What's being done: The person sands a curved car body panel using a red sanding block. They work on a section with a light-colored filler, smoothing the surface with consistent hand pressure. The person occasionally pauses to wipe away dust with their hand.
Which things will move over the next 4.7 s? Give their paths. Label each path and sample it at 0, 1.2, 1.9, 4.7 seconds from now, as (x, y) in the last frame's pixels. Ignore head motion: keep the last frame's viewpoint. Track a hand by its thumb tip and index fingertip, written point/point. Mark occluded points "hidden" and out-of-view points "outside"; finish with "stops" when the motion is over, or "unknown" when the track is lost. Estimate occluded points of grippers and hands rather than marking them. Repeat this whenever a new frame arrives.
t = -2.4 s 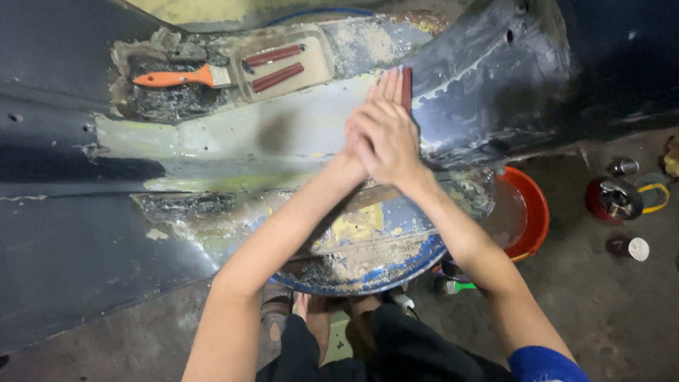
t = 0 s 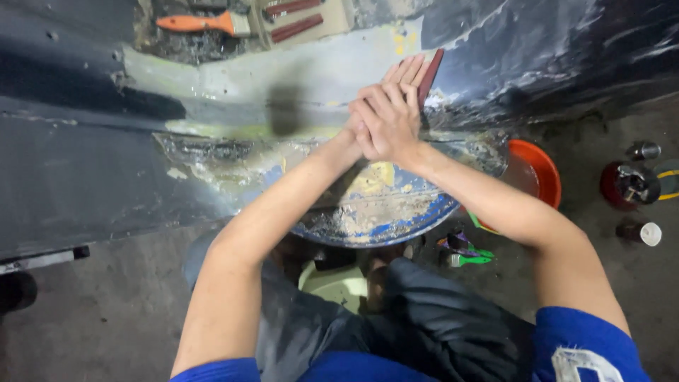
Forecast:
left hand: (419, 110)/(427, 66) (379, 107)/(403, 71) (419, 103)/(425, 58) (420, 117)/(422, 56)
right hand: (357, 123)/(351, 108) (360, 135)/(354, 119) (374, 148)/(368, 122) unknown

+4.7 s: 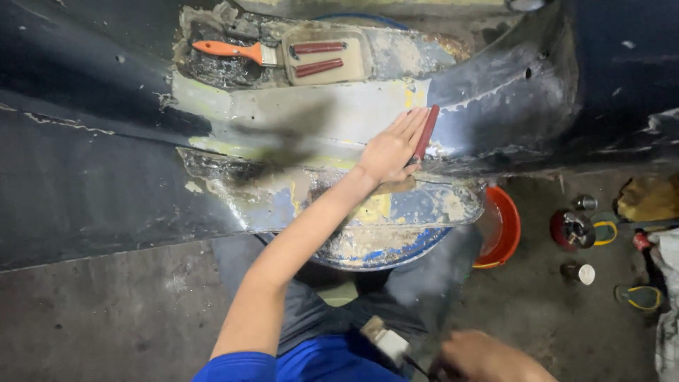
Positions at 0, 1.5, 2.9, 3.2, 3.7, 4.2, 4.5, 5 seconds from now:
red sanding block: (425, 133) hidden (437, 88) (431, 111) (435, 95) (434, 96) (433, 118) (445, 101)
left hand: (417, 169)/(427, 118) (448, 172)/(424, 103) (439, 131)/(427, 86) (439, 121)/(429, 81) (441, 137)/(434, 82) (430, 124)/(427, 80) (421, 137)/(437, 97) (460, 156)/(442, 84)

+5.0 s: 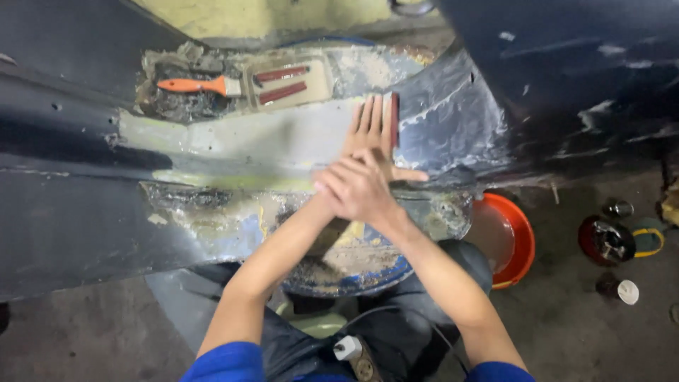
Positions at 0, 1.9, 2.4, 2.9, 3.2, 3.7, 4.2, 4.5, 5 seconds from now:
red sanding block: (393, 120) (387, 129) (393, 125) (395, 128) (396, 123) (396, 125) (398, 115) (404, 126) (396, 101)
left hand: (420, 174)/(391, 102) (407, 186)/(386, 107) (410, 186)/(395, 107) (415, 185)/(393, 105) (414, 182)/(393, 102) (415, 181)/(394, 103) (403, 135)/(397, 100) (413, 143)/(408, 108) (436, 128)/(392, 85)
right hand: (317, 184)/(321, 179) (269, 334)/(278, 339) unknown

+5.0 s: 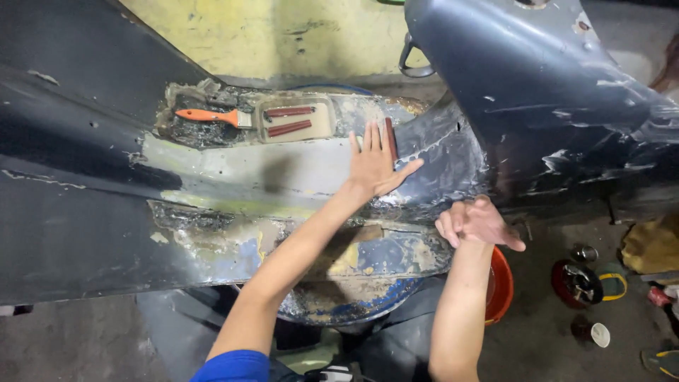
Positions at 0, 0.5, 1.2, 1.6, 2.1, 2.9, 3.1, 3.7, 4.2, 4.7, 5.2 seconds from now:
red sanding block: (388, 140) (394, 146) (398, 131) (398, 131) (413, 158) (407, 151) (388, 127) (395, 164) (382, 153) (382, 134) (390, 137)
left hand: (423, 165)/(385, 126) (424, 183)/(393, 133) (433, 153)/(393, 116) (428, 150)/(392, 113) (442, 193)/(418, 135) (436, 178)/(408, 132) (419, 154)/(385, 118) (404, 181)/(396, 146) (408, 180)/(380, 137) (415, 158)/(379, 120) (423, 171)/(387, 123)
right hand: (522, 248)/(480, 200) (427, 227)/(392, 197) (411, 234)/(382, 205) (403, 239)/(372, 213) (401, 248)/(366, 219) (403, 253)/(366, 229) (401, 248)/(366, 225) (399, 237)/(372, 208) (402, 244)/(369, 218) (392, 233)/(361, 212) (366, 233)/(334, 218)

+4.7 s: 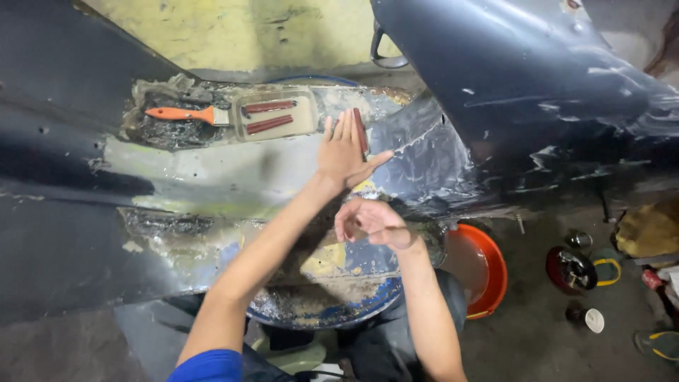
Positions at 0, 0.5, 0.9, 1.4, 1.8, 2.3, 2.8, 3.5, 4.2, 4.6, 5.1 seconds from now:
red sanding block: (359, 131) (367, 134) (359, 136) (366, 144) (361, 143) (363, 143) (361, 157) stops
wooden wire brush: hidden hidden hidden hidden hidden (332, 228) (332, 228) (325, 237) (328, 274) (327, 278) (328, 248)
left hand: (394, 155)/(355, 115) (402, 169)/(364, 119) (387, 164)/(354, 118) (392, 183)/(364, 124) (386, 179)/(358, 126) (367, 168)/(365, 130) (355, 210)/(348, 157) (303, 251)/(298, 229) (296, 285)/(313, 261) (296, 282)/(313, 263) (285, 257)/(312, 238)
right hand: (369, 239)/(336, 218) (341, 241)/(307, 226) (312, 269)/(271, 263) (307, 275)/(297, 268) (324, 242)/(318, 234) (341, 165)/(349, 148) (346, 167)/(359, 148) (359, 170)/(365, 147) stops

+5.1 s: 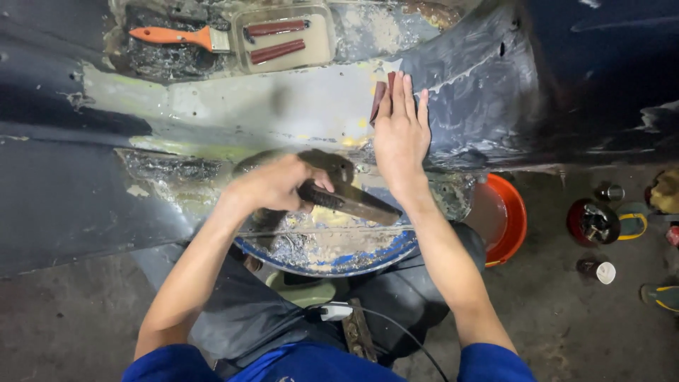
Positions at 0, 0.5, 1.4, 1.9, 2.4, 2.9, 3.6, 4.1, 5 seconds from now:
wooden wire brush: (349, 202) (367, 248) (375, 274) (367, 283) (370, 294) (395, 240) (367, 219) (343, 210) (333, 206)
left hand: (301, 209)/(331, 189) (356, 232)/(366, 222) (373, 259)/(382, 257) (375, 266)/(380, 264) (378, 287)/(377, 288) (374, 222)/(387, 217) (343, 212)/(344, 197) (311, 188)/(309, 173) (292, 154)/(288, 113)
right hand: (384, 111)/(392, 88) (383, 113)/(390, 87) (386, 117)/(394, 82) (387, 113)/(394, 83) (388, 116)/(394, 83) (388, 111)/(392, 86) (384, 110)/(389, 87) (383, 112)/(384, 86) (376, 118)/(366, 93)

